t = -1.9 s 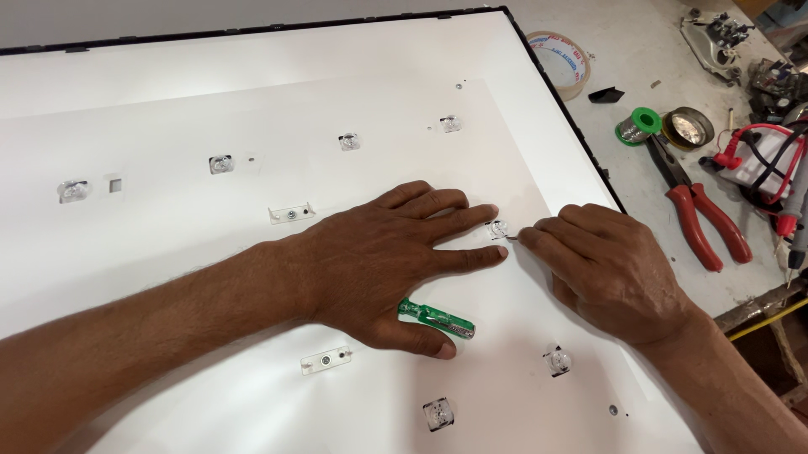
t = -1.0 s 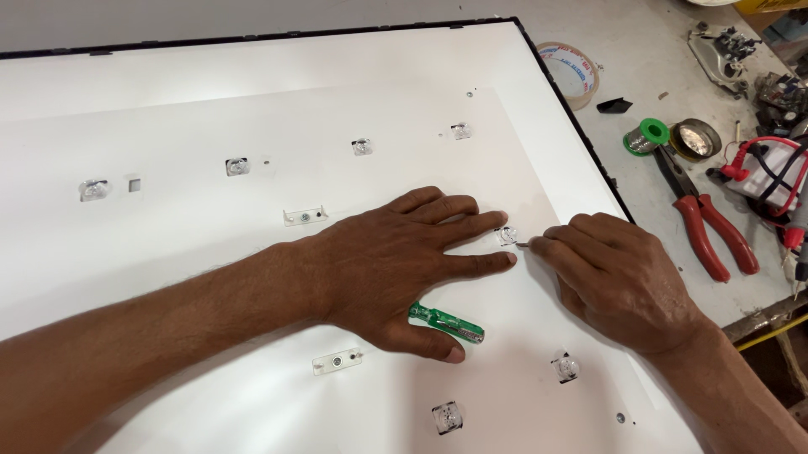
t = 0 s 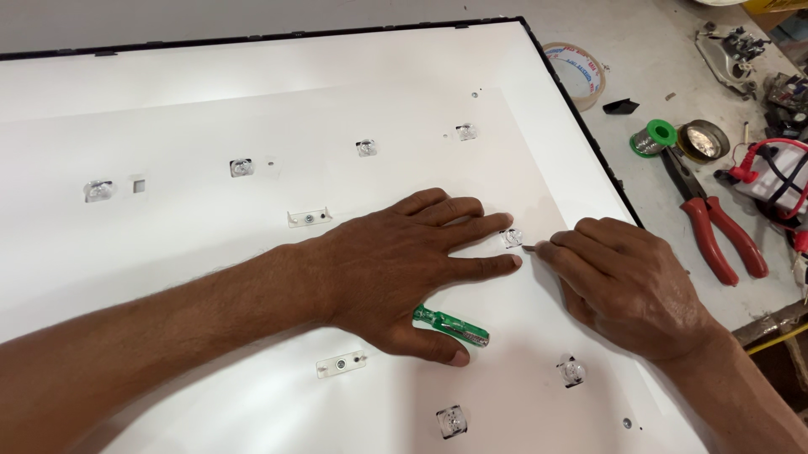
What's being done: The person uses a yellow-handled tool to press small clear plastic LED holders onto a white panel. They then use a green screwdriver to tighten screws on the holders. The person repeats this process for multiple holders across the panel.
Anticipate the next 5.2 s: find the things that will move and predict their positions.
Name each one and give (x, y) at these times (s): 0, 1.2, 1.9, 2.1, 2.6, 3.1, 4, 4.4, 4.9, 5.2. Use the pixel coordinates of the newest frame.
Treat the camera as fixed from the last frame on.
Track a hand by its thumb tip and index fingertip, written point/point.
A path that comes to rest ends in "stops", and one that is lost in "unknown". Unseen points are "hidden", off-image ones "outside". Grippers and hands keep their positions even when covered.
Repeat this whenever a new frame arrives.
yellow-handled folding knife: (532, 248) (530, 249) (534, 249) (532, 250) (537, 235) (562, 221) (540, 202) (596, 178) (531, 201) (522, 200)
right hand: (552, 263)/(545, 249) (550, 266)/(542, 252) (554, 268)/(548, 252) (554, 269)/(547, 254) (552, 254)/(551, 240) (559, 250)/(541, 234) (528, 227)/(539, 227) (590, 207)/(578, 198) (535, 234)/(526, 223) (538, 243)/(529, 223)

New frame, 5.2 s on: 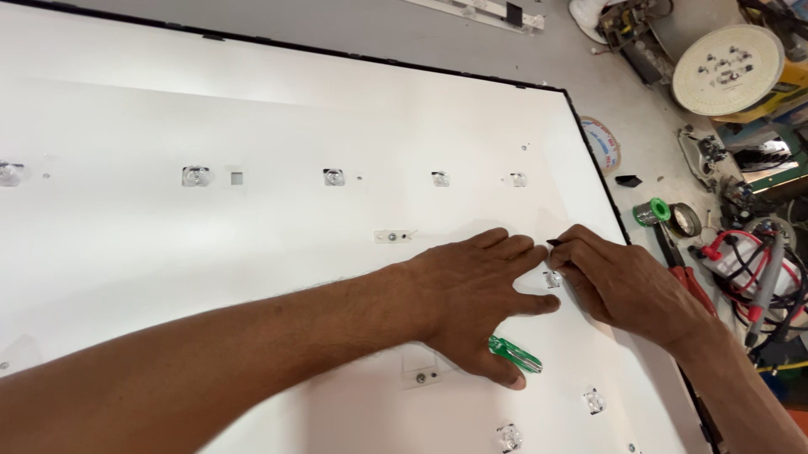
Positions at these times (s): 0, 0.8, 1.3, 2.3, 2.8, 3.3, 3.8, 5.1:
right hand: (564, 282)/(560, 264) (571, 277)/(567, 260) (565, 280)/(559, 263) (556, 267)/(556, 256) (560, 269)/(550, 259) (561, 264)/(552, 254) (569, 270)/(555, 262) (565, 277)/(553, 253)

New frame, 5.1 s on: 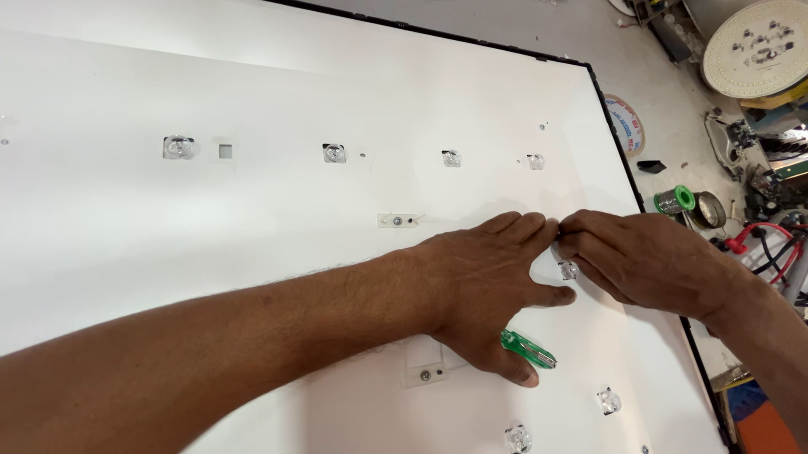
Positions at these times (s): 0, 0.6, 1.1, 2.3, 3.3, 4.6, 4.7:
yellow-handled folding knife: hidden (603, 233) (627, 271) (620, 267) (625, 274) (693, 330) (681, 323)
left hand: (526, 384)/(560, 299) (531, 374)/(585, 277) (553, 341)/(555, 254) (557, 343)/(551, 253) (539, 259)/(542, 259) outside outside
right hand: (578, 266)/(568, 241) (592, 244)/(587, 229) (595, 261)/(580, 249) (590, 254)/(574, 247) (604, 245)/(591, 234) (697, 299)/(677, 268) (681, 288)/(665, 256)

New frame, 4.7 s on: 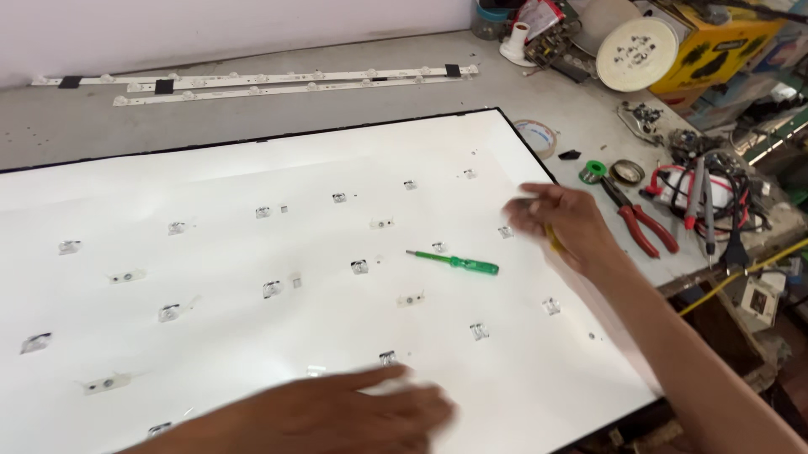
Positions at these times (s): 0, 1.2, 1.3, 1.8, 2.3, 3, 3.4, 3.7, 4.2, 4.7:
yellow-handled folding knife: (549, 228) (585, 296) (595, 304) (570, 325) (548, 297) (425, 180) (419, 180) (415, 179) (421, 189) (422, 191)
left hand: outside/(412, 440) (226, 319)/(237, 255) (277, 283)/(284, 223) (366, 214)/(378, 187) (371, 219)/(387, 190) (372, 232)/(389, 189) unknown
right hand: (534, 206)/(522, 191) (587, 273)/(565, 261) (600, 285)/(580, 278) (571, 311)/(553, 299) (538, 279)/(535, 273) (404, 171)/(401, 175) (402, 172)/(397, 175) (400, 176)/(394, 177) (400, 178)/(396, 180) (401, 178)/(398, 183)

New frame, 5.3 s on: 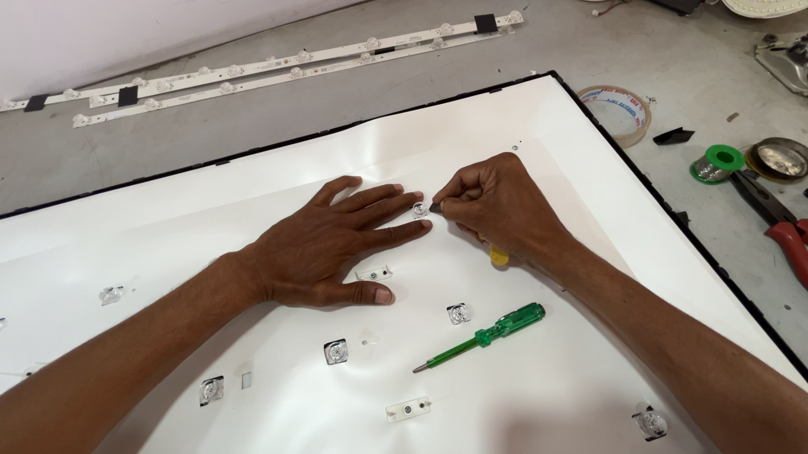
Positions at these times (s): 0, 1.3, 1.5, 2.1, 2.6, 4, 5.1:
yellow-handled folding knife: (480, 221) (478, 218) (473, 209) (475, 226) (459, 199) (418, 223) (422, 220)

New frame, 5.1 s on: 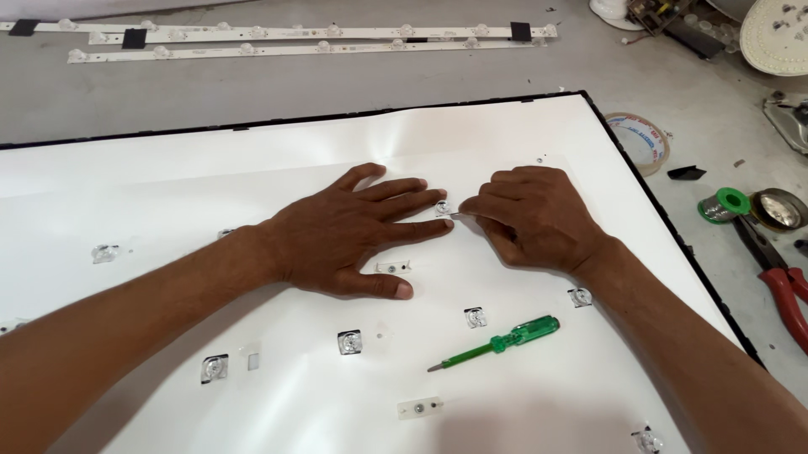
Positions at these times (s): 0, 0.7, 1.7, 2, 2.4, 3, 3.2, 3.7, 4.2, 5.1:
yellow-handled folding knife: (463, 216) (458, 218) (494, 210) (506, 208) (506, 208) (506, 208) (506, 208) (506, 208) (506, 208) (535, 230)
left hand: (412, 295)/(445, 225) (411, 295)/(444, 225) (416, 297)/(450, 229) (417, 300)/(451, 229) (419, 300)/(449, 230) (420, 301)/(451, 233) (420, 301)/(451, 234) (427, 315)/(457, 245) (340, 286)/(376, 180) (379, 304)/(405, 254)
right hand: (485, 216)/(472, 214) (476, 219)/(469, 218) (495, 198)/(458, 189) (460, 227)/(446, 198) (457, 208)/(453, 205) (455, 195)/(462, 200) (459, 200)/(462, 201) (560, 177)/(556, 173) outside (542, 225)/(545, 225)

